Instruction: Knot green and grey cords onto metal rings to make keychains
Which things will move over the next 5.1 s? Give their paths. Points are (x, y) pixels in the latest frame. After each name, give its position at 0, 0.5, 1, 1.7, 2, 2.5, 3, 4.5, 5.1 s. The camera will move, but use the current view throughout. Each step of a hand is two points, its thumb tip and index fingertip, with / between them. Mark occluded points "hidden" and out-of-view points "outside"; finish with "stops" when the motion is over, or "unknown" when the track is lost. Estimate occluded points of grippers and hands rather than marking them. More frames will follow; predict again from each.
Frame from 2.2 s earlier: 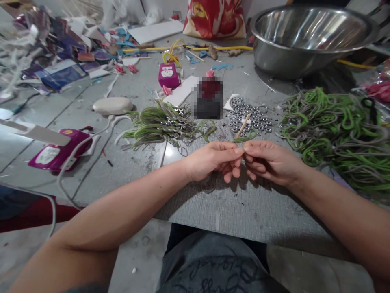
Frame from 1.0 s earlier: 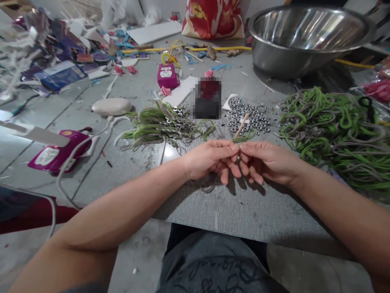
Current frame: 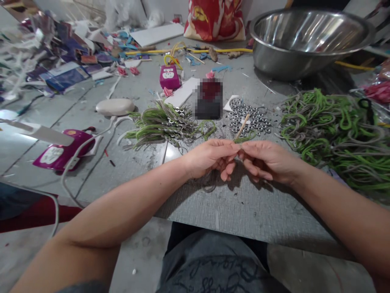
metal key ring: (240, 154) (242, 154) (240, 156) (240, 156) (242, 153) (232, 131) (218, 109) (208, 97) (215, 106)
green cord: (243, 139) (243, 139) (243, 139) (243, 139) (243, 139) (243, 139) (221, 143) (211, 132) (233, 157)
left hand: (242, 147)/(233, 161) (242, 145)/(239, 163) (244, 145)/(238, 161) (249, 145)/(234, 164) (250, 146)/(239, 160) (232, 133)/(226, 139) (224, 116)/(217, 122) (210, 101)/(211, 115) (219, 109)/(220, 119)
right hand: (240, 147)/(243, 161) (242, 151)/(244, 158) (242, 149)/(243, 161) (240, 146)/(243, 162) (245, 143)/(250, 160) (255, 131)/(255, 133) (240, 141)/(235, 140) (243, 142)/(242, 148) (251, 169)/(252, 179)

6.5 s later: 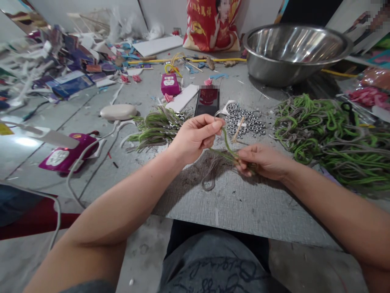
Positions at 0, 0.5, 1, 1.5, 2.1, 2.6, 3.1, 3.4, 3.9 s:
metal key ring: (220, 119) (236, 139) (237, 142) (238, 145) (192, 91) (193, 90) (206, 98) (232, 135) (222, 121)
green cord: (227, 146) (231, 151) (241, 157) (237, 151) (217, 121) (211, 124) (211, 131) (226, 148) (220, 144)
grey cord: (211, 172) (211, 172) (211, 172) (211, 172) (211, 172) (235, 156) (231, 168) (240, 153) (249, 139)
left hand: (224, 124)/(216, 129) (242, 142)/(234, 146) (235, 144)/(234, 148) (237, 146)/(230, 156) (200, 96)/(198, 111) (199, 93)/(202, 106) (209, 103)/(204, 118) (233, 139)/(221, 145) (225, 130)/(216, 136)
right hand: (237, 152)/(243, 166) (233, 155)/(230, 139) (236, 147)/(238, 147) (239, 147)/(240, 150) (242, 140)/(243, 142) (260, 142)/(262, 147) (245, 154)/(242, 156) (246, 146)/(246, 149) (261, 139)/(263, 149)

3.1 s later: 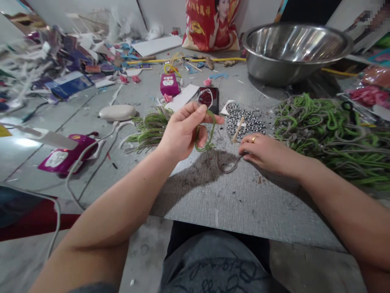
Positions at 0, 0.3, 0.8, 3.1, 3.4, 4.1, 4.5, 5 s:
metal key ring: (205, 98) (231, 135) (222, 121) (208, 109) (214, 116) (233, 136) (232, 135) (230, 133)
green cord: (210, 132) (225, 149) (219, 144) (224, 126) (221, 139) (235, 150) (239, 144) (245, 135)
grey cord: (230, 168) (240, 154) (248, 140) hidden hidden hidden hidden hidden
left hand: (208, 103)/(203, 119) (232, 139)/(221, 145) (224, 131)/(215, 137) (205, 117)/(199, 129) (212, 123)/(206, 134) (238, 144)/(231, 158) (236, 146)/(231, 156) (238, 139)/(224, 147)
right hand: (245, 155)/(242, 156) (246, 146)/(246, 150) (261, 140)/(263, 149) unknown

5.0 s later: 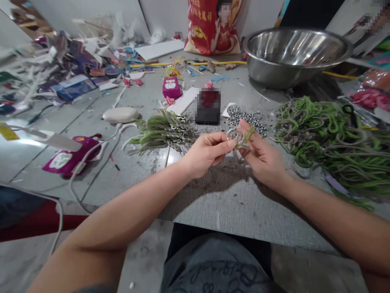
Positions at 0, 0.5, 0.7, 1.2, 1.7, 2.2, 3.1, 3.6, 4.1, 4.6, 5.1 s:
metal key ring: (232, 136) (236, 138) (235, 136) (241, 145) (241, 148) (243, 152) (239, 145) (239, 140) (229, 137) (222, 123) (223, 133)
green cord: (246, 138) (251, 138) (247, 138) (245, 149) (243, 153) (242, 159) (241, 147) (242, 143) (240, 139) (233, 141) (238, 143)
grey cord: hidden (231, 157) (228, 153) hidden hidden hidden hidden (239, 145) (233, 147) (223, 158) (222, 165)
left hand: (239, 142)/(226, 150) (237, 144)/(229, 151) (236, 142)/(228, 148) (239, 149)/(230, 156) (242, 153)/(231, 159) (245, 154)/(236, 163) (237, 140)/(230, 150) (234, 139)/(227, 148) (228, 131)/(219, 141) (223, 127)/(214, 138) (224, 130)/(218, 141)
right hand: (241, 149)/(234, 131) (243, 149)/(240, 140) (245, 145)/(235, 142) (239, 156)/(243, 162) (238, 160)/(253, 169) (232, 166)/(236, 171) (229, 157)/(234, 159) (239, 152)/(237, 152) (236, 157)/(237, 162) (234, 177)/(236, 186) (229, 191)/(231, 197)

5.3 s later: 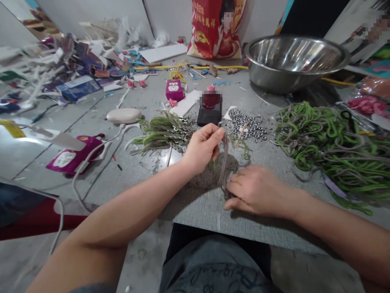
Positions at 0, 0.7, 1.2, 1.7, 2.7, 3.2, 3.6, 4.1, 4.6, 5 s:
metal key ring: (225, 130) (244, 137) (238, 148) stops
green cord: (241, 145) (239, 144) (239, 151) (243, 150) (251, 162) stops
grey cord: (224, 167) (246, 147) (241, 166) (237, 177) (237, 177) (237, 185) (238, 182) (241, 175) (244, 180) (244, 180)
left hand: (226, 130)/(219, 141) (249, 152)/(245, 154) (238, 169)/(228, 177) (221, 152)/(219, 154) (229, 175)/(239, 176) (225, 177)/(236, 180) (227, 189)/(239, 190) (224, 189)/(222, 192) (230, 175)/(238, 165) (228, 175)/(233, 169)
right hand: (226, 199)/(237, 193) (248, 133)/(251, 139) (243, 149)/(250, 156) (255, 160)/(260, 161) (246, 169)/(237, 168) (250, 191)/(240, 193) (248, 204)/(238, 205) (254, 206)/(263, 215) (247, 171)/(237, 161) (242, 175)/(236, 162)

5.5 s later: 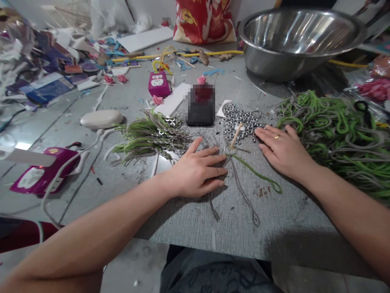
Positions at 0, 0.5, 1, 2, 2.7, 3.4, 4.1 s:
green cord: (250, 168) (250, 168) (250, 168) (250, 168) (237, 159) (246, 162) (248, 162)
silver bead: hidden (253, 143) (250, 146) hidden (228, 162) hidden hidden
left hand: (223, 182)/(226, 174) (223, 178)/(226, 171) (224, 179)/(227, 172) (225, 180)/(228, 174) (198, 164)/(191, 164) (229, 181)/(237, 160) (230, 181)/(238, 162)
right hand: (261, 144)/(252, 135) (257, 142)/(254, 140) (254, 145)/(252, 150) (229, 158)/(234, 164) (266, 164)/(270, 166) (262, 169)/(270, 173) (277, 173)/(284, 178)

